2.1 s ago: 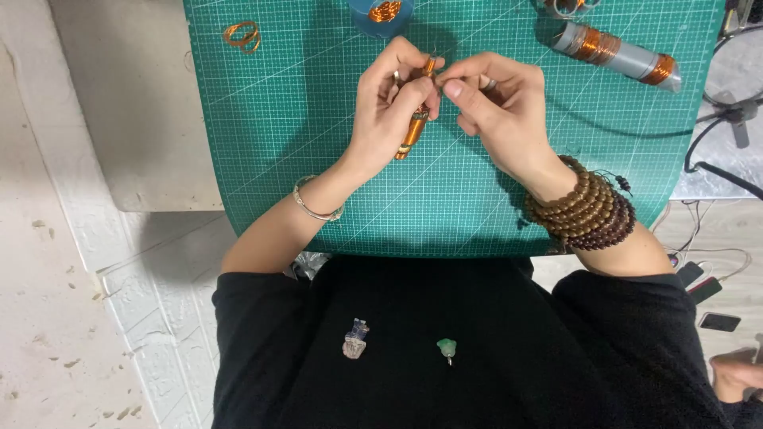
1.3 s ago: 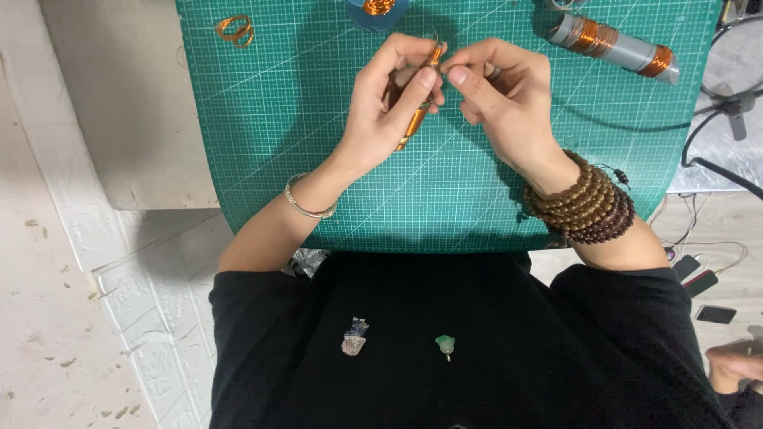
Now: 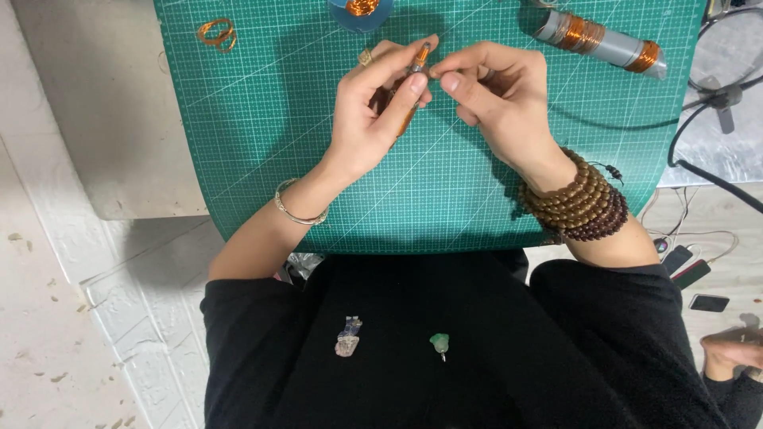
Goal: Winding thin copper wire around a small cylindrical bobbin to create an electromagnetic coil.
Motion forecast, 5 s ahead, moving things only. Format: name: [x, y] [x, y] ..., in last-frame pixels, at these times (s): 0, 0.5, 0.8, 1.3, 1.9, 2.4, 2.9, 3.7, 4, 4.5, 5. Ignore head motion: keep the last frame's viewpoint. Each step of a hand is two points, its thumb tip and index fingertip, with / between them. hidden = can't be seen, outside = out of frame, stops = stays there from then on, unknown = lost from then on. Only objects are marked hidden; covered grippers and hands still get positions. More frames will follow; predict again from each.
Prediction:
small bobbin wound with copper wire: [409, 92] [415, 74] [420, 83] [434, 103] [435, 114] [421, 98] [416, 91] [462, 122] [478, 124] [433, 90] [435, 85]
left hand: [422, 79]/[431, 39] [421, 78]/[422, 48] [427, 87]/[422, 62] [440, 105]/[428, 89] [443, 116]/[429, 102] [432, 95]/[427, 84] [425, 89]/[424, 76] [454, 120]/[456, 110] [471, 121]/[468, 109] [439, 91]/[436, 81] [438, 83]/[433, 75]
right hand: [444, 74]/[434, 75] [438, 84]/[439, 85] [457, 67]/[444, 84] [427, 68]/[439, 76] [453, 60]/[457, 64] [453, 64]/[454, 65] [555, 156]/outside [309, 213]/[261, 201] [302, 198]/[305, 186] [457, 75]/[447, 44] [438, 88]/[438, 77]

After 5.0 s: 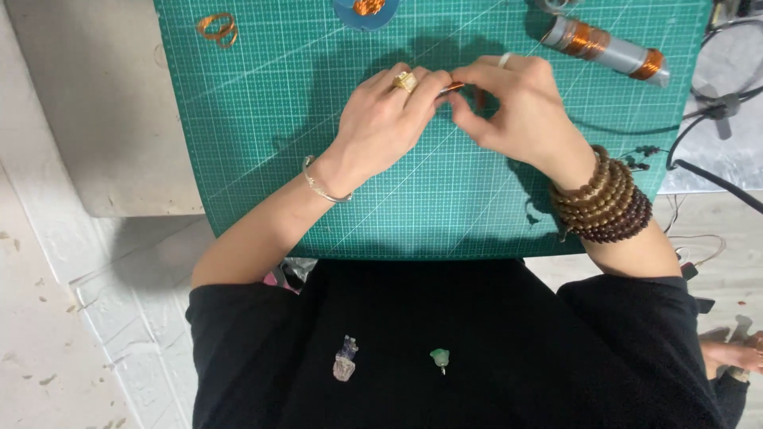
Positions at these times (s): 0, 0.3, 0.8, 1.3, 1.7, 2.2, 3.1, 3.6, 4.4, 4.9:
small bobbin wound with copper wire: [445, 91] [455, 91] [455, 89] [441, 89] [407, 92] [405, 88] [395, 89] [405, 93] [418, 90] [419, 88]
left hand: [448, 89]/[443, 81] [435, 84]/[445, 85] [434, 85]/[446, 85] [441, 89]/[448, 79] [442, 87]/[438, 73] [437, 80]/[430, 63] [416, 82]/[424, 96] [415, 77]/[425, 98] [435, 88]/[434, 80] [426, 80]/[434, 90]
right hand: [448, 94]/[447, 83] [453, 89]/[454, 85] [454, 90]/[451, 88] [457, 92]/[447, 70] [462, 85]/[454, 86] [465, 81]/[446, 75] [463, 87]/[446, 86] [458, 106]/[440, 86] stops

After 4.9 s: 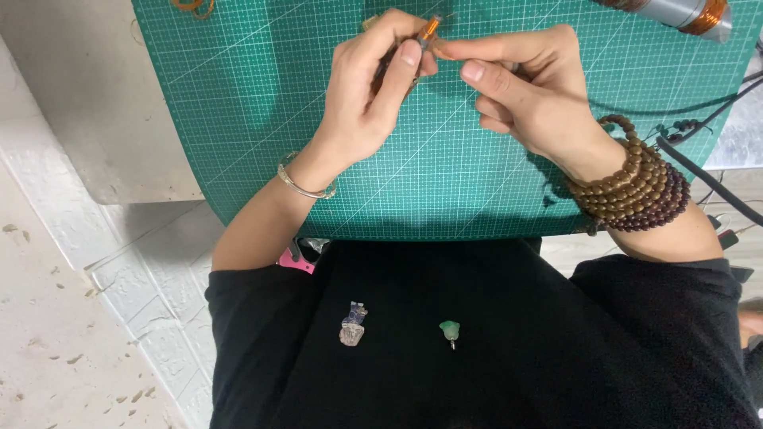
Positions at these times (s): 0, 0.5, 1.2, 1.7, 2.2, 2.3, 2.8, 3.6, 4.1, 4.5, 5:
small bobbin wound with copper wire: [411, 55] [406, 66] [405, 60] [404, 67] [402, 62] [405, 64] [408, 66] [431, 110] [442, 117] [454, 116] [447, 109]
left hand: [418, 45]/[431, 55] [435, 58]/[431, 51] [417, 53]/[441, 49] [419, 56]/[427, 68] [428, 51]/[435, 60] [431, 53]/[438, 59] [428, 63]/[431, 77] [450, 107]/[446, 115] [454, 114]/[447, 118] [468, 117]/[447, 106] [450, 115]/[439, 97]
right hand: [465, 67]/[443, 46] [474, 61]/[450, 53] [473, 71]/[458, 57] [463, 82]/[449, 62] [469, 76]/[452, 62] [469, 74]/[451, 63] [465, 75]/[448, 62] [471, 44]/[451, 54] [470, 50]/[457, 51] [469, 41]/[457, 52] [461, 46]/[452, 52]

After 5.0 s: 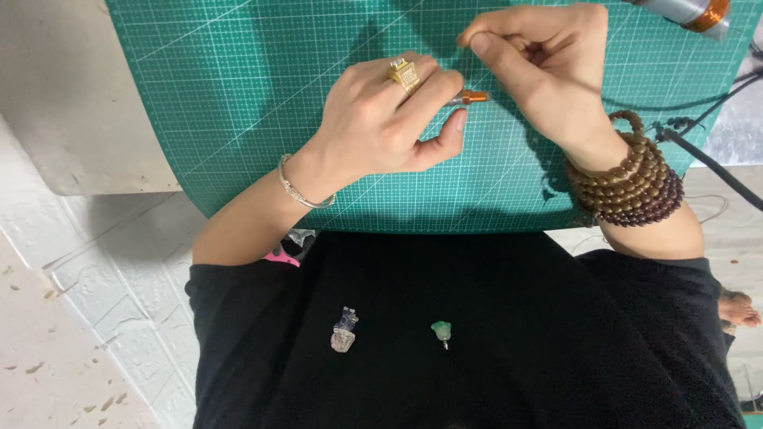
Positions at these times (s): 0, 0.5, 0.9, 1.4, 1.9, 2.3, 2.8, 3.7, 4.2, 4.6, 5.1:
small bobbin wound with copper wire: [458, 99] [399, 46] [417, 45] [413, 56] [420, 52] [423, 52] [416, 55] [414, 68] [447, 103] [458, 105] [463, 118]
left hand: [462, 106]/[449, 86] [427, 34]/[433, 15] [445, 38]/[451, 20] [447, 53]/[438, 29] [433, 46]/[471, 27] [442, 48]/[461, 14] [442, 41]/[452, 39] [437, 63]/[456, 56] [468, 104]/[464, 96] [461, 100]/[456, 91] [466, 114]/[456, 102]
right hand: [471, 32]/[461, 38] [489, 45]/[474, 41] [481, 69]/[466, 46] [481, 84]/[465, 65] [476, 88]/[462, 67] [477, 83]/[462, 62] [474, 78]/[460, 56] [497, 56]/[479, 58] [494, 14]/[477, 28] [480, 27]/[470, 42] [479, 27]/[525, 81]

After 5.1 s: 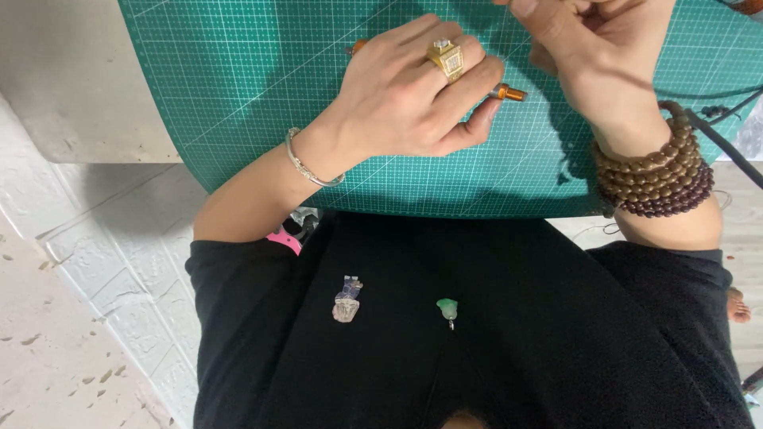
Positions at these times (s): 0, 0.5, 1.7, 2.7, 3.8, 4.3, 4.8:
small bobbin wound with copper wire: [492, 91] [454, 21] [438, 23] [446, 18] outside outside outside
left hand: [496, 87]/[486, 73] [473, 14]/outside outside outside outside outside outside
right hand: outside/[562, 54] [516, 4]/[501, 14] outside outside outside outside outside

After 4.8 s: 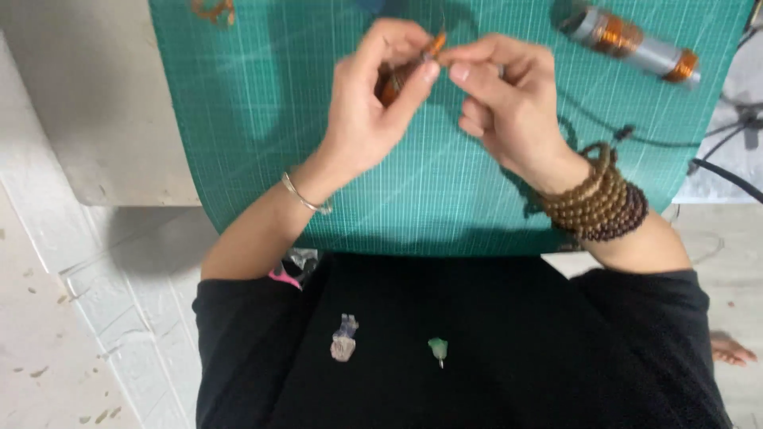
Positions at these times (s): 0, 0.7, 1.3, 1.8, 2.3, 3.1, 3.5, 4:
small bobbin wound with copper wire: [405, 74] [430, 98] [450, 95] [449, 98] [405, 92] [407, 78] stops
left hand: [438, 66]/[428, 49] [458, 96]/[444, 79] [454, 99]/[441, 94] [454, 102]/[444, 91] [429, 89]/[422, 76] [428, 72]/[424, 66] [435, 77]/[436, 57] [435, 71]/[431, 52]
right hand: [458, 64]/[443, 62] [458, 62]/[444, 67] [459, 66]/[453, 73] [457, 69]/[446, 77] [453, 75]/[446, 75] [440, 68]/[433, 68] [454, 55]/[448, 65] [460, 61]/[449, 64]

